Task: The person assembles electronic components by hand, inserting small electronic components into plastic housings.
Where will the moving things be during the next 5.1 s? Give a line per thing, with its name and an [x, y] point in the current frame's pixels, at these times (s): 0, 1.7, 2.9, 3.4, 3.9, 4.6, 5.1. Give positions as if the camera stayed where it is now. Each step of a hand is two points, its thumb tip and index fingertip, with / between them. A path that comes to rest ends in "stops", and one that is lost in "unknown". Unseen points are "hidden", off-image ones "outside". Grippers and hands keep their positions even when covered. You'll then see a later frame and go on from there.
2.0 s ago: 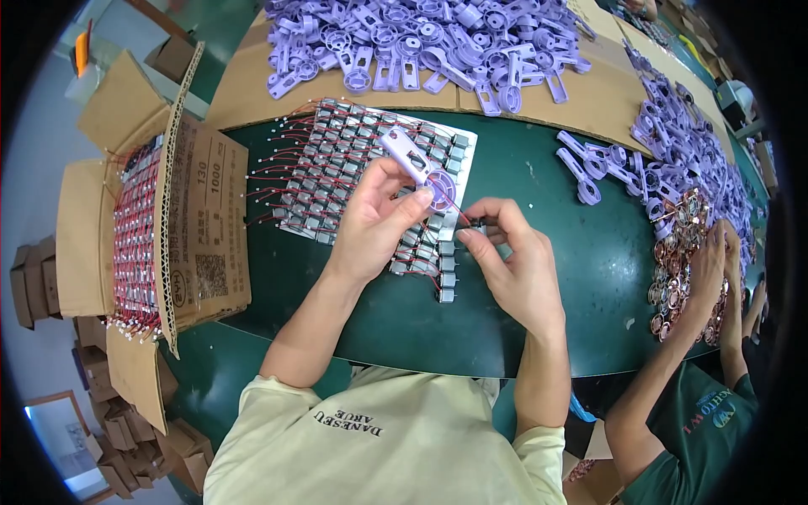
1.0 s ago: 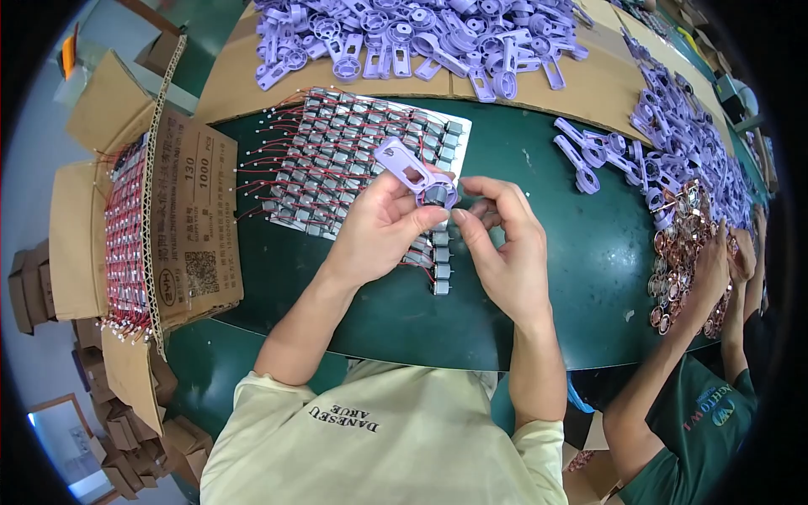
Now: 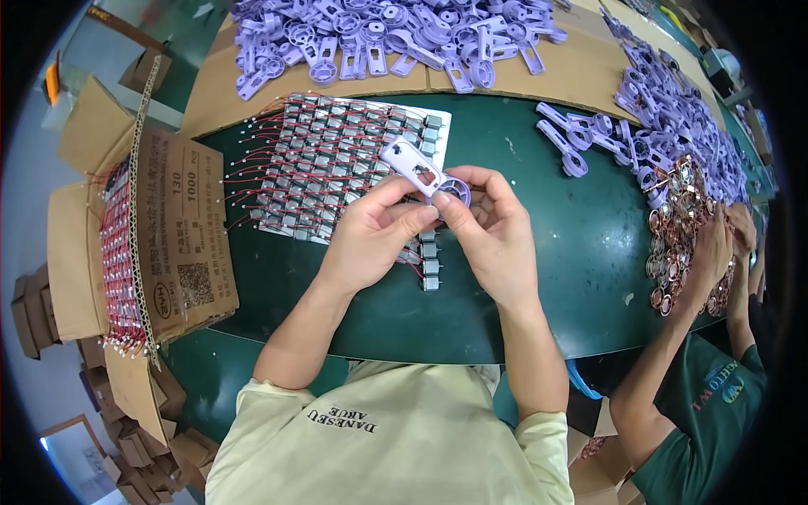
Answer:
purple plastic housing: [424, 173] [591, 188] stops
purple plastic housing: [324, 63] hidden [406, 156] [417, 163] [417, 166] stops
small motor with red wire: hidden hidden [463, 204] [473, 216] stops
left hand: [427, 209]/[436, 181] [322, 70]/[300, 69] [389, 166]/[413, 161] [413, 182]/[414, 161] [414, 181]/[417, 168] [426, 196]/[426, 174] [429, 199]/[425, 170]
right hand: [444, 195]/[447, 177] [439, 216]/[449, 203] [448, 195]/[452, 189] [445, 198]/[456, 202] [477, 188]/[472, 178] [452, 192]/[468, 189] [447, 197]/[460, 190]

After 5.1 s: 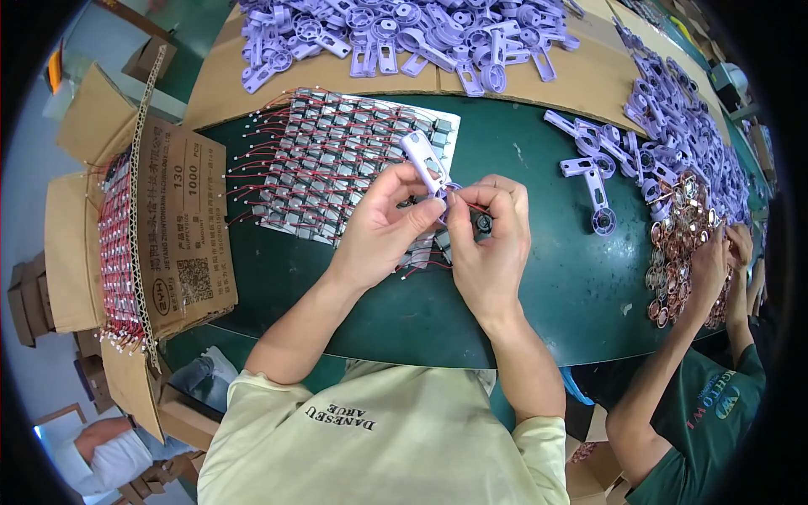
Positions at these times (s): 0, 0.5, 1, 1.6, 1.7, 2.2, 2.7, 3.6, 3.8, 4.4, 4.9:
purple plastic housing: [432, 172] [435, 185] [394, 161] [424, 173] [436, 181] [428, 171] [427, 176] [435, 178] [440, 179] [448, 183] [436, 194]
small motor with red wire: [482, 223] hidden hidden [460, 204] [458, 205] [440, 199] [436, 206] [449, 205] [461, 203] [465, 208] hidden
left hand: [436, 204]/[434, 174] [441, 210]/[442, 187] [404, 176]/[399, 158] [427, 203]/[410, 155] [436, 212]/[423, 167] [436, 209]/[438, 181] [438, 220]/[443, 183] [436, 215]/[444, 186] [442, 216]/[450, 191] [442, 222]/[447, 201] [445, 222]/[437, 206]
right hand: [454, 203]/[468, 197] [457, 203]/[466, 201] [440, 240]/[445, 212] [457, 215]/[464, 196] [453, 218]/[460, 197] [452, 220]/[458, 197] [448, 211]/[455, 196] [463, 201]/[467, 189] [458, 202]/[463, 183] [463, 204]/[462, 189] [445, 213]/[453, 201]

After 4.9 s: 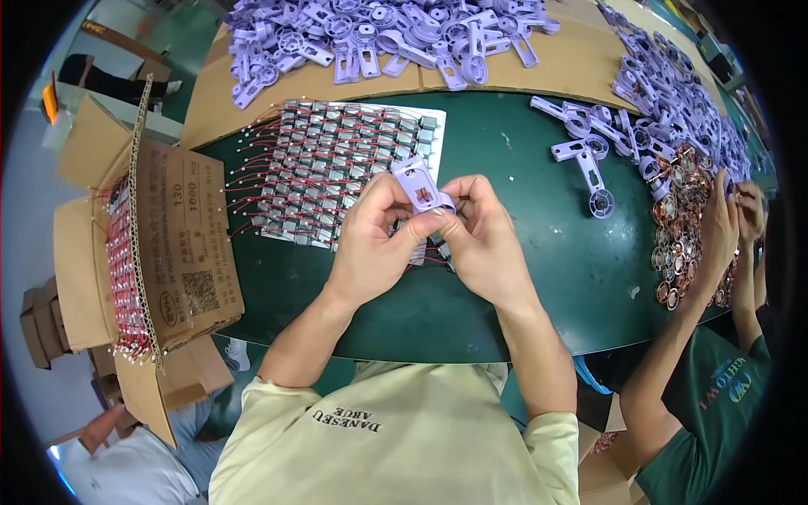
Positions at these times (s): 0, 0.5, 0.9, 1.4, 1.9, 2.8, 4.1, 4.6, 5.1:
purple plastic housing: [422, 189] [560, 113] hidden hidden hidden hidden hidden hidden hidden
purple plastic housing: hidden hidden hidden [427, 76] [408, 165] [412, 176] [378, 165] [413, 177] [397, 182]
small motor with red wire: hidden hidden hidden hidden hidden [472, 226] [444, 206] [438, 200] [414, 206]
left hand: [435, 217]/[426, 202] [354, 71]/[346, 68] [439, 62]/[430, 59] [431, 97]/[420, 96] [390, 184]/[410, 171] [421, 204]/[414, 171] [382, 179]/[377, 166] [417, 208]/[422, 190] [415, 205]/[420, 183]
right hand: [434, 208]/[441, 196] [515, 173]/[524, 155] [437, 249]/[433, 233] [452, 203]/[452, 201] [453, 193]/[457, 195] [444, 198]/[455, 197] [446, 215]/[451, 196] [434, 216]/[445, 190] [432, 214]/[435, 193]

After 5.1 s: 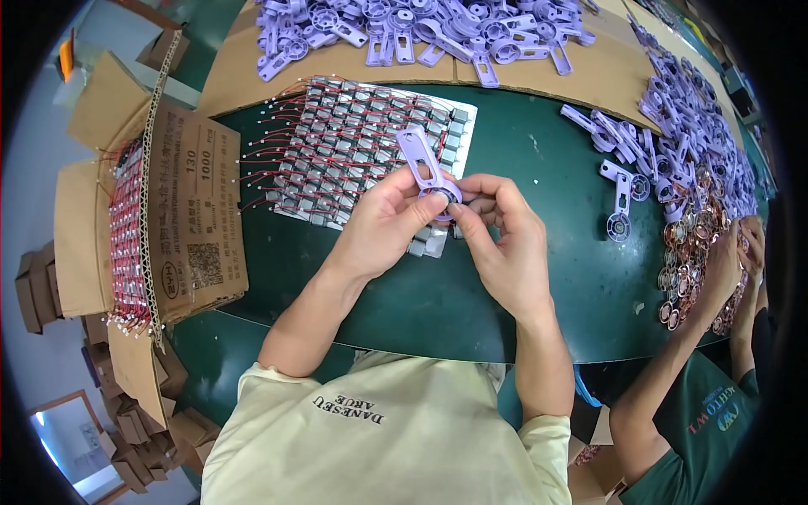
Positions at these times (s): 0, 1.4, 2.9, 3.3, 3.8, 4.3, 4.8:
purple plastic housing: hidden hidden hidden hidden hidden [458, 42] [434, 172]
left hand: [443, 198]/[449, 176] [424, 201]/[429, 181] [379, 145]/[383, 124] [483, 68]/[483, 51] [477, 73]/[475, 48] [438, 57]/[433, 44] [422, 174]/[414, 134]
right hand: [459, 209]/[464, 188] [443, 195]/[446, 181] [419, 232]/[434, 203] [429, 239]/[438, 219] [479, 180]/[476, 181] [498, 168]/[489, 168] [482, 178]/[467, 181]

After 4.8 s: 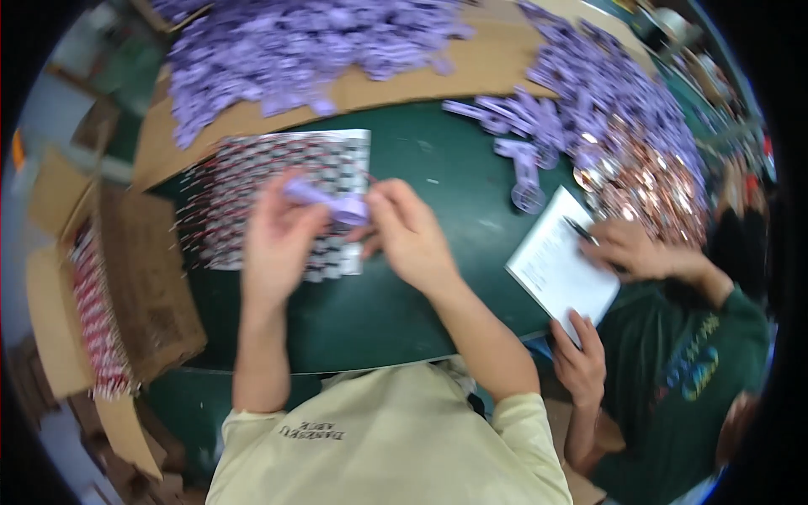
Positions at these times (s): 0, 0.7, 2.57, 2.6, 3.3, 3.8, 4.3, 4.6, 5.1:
purple plastic housing: [328, 202] [327, 188] [318, 193] [316, 193] [323, 207] [288, 195] [287, 193] [301, 189] [338, 199]
small motor with red wire: hidden [393, 231] hidden hidden hidden hidden hidden [355, 235] [359, 216]
left hand: [318, 206]/[305, 174] [308, 201]/[335, 187] [330, 224]/[324, 197] [325, 224]/[320, 197] [321, 222]/[322, 204] [286, 204]/[286, 189] [291, 203]/[284, 186] [311, 208]/[297, 184] [343, 229]/[341, 202]
right hand: [370, 195]/[360, 202] [364, 214]/[371, 211] [352, 222]/[355, 216] [347, 219]/[350, 212] [349, 225]/[351, 215] [334, 257]/[335, 243] [340, 239]/[334, 236] [354, 249]/[351, 225] [355, 228]/[361, 207]

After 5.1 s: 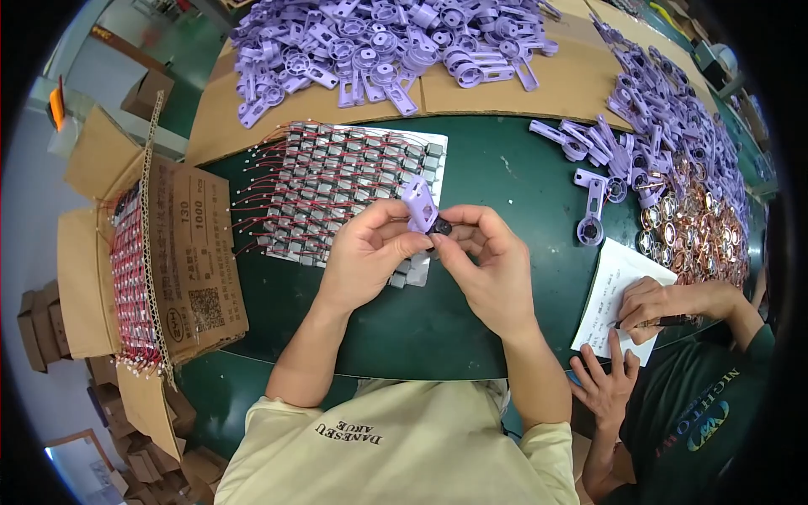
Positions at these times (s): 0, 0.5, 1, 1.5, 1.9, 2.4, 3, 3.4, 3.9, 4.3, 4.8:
purple plastic housing: [420, 206] [432, 203] [416, 207] [413, 202] [421, 207] [438, 208] [430, 211] [456, 197] hidden hidden hidden
purple plastic housing: [396, 96] [396, 96] [396, 96] [396, 96] [396, 96] [396, 96] [396, 96] [396, 96] [396, 96] [396, 96] [412, 79]
small motor with red wire: [441, 227] [444, 229] [429, 230] [421, 233] [430, 235] [448, 234] [440, 236] [463, 219] hidden hidden hidden
small motor with red wire: hidden hidden hidden hidden hidden hidden hidden [424, 244] [424, 244] [427, 249] [478, 235]
left hand: [422, 239]/[422, 209] [421, 237]/[427, 212] [422, 241]/[426, 207] [418, 243]/[428, 207] [428, 240]/[433, 211] [436, 254]/[437, 220] [436, 249]/[434, 224] [436, 246]/[426, 202] [385, 211]/[385, 192] [353, 141]/[348, 124] [396, 92]/[388, 62]
right hand: [435, 240]/[444, 219] [442, 245]/[450, 224] [433, 251]/[445, 223] [431, 247]/[440, 223] [445, 240]/[449, 221] [447, 229]/[449, 217] [438, 240]/[443, 219] [466, 220]/[473, 208] [591, 189]/[594, 189] [429, 260]/[431, 241] [477, 205]/[469, 206]

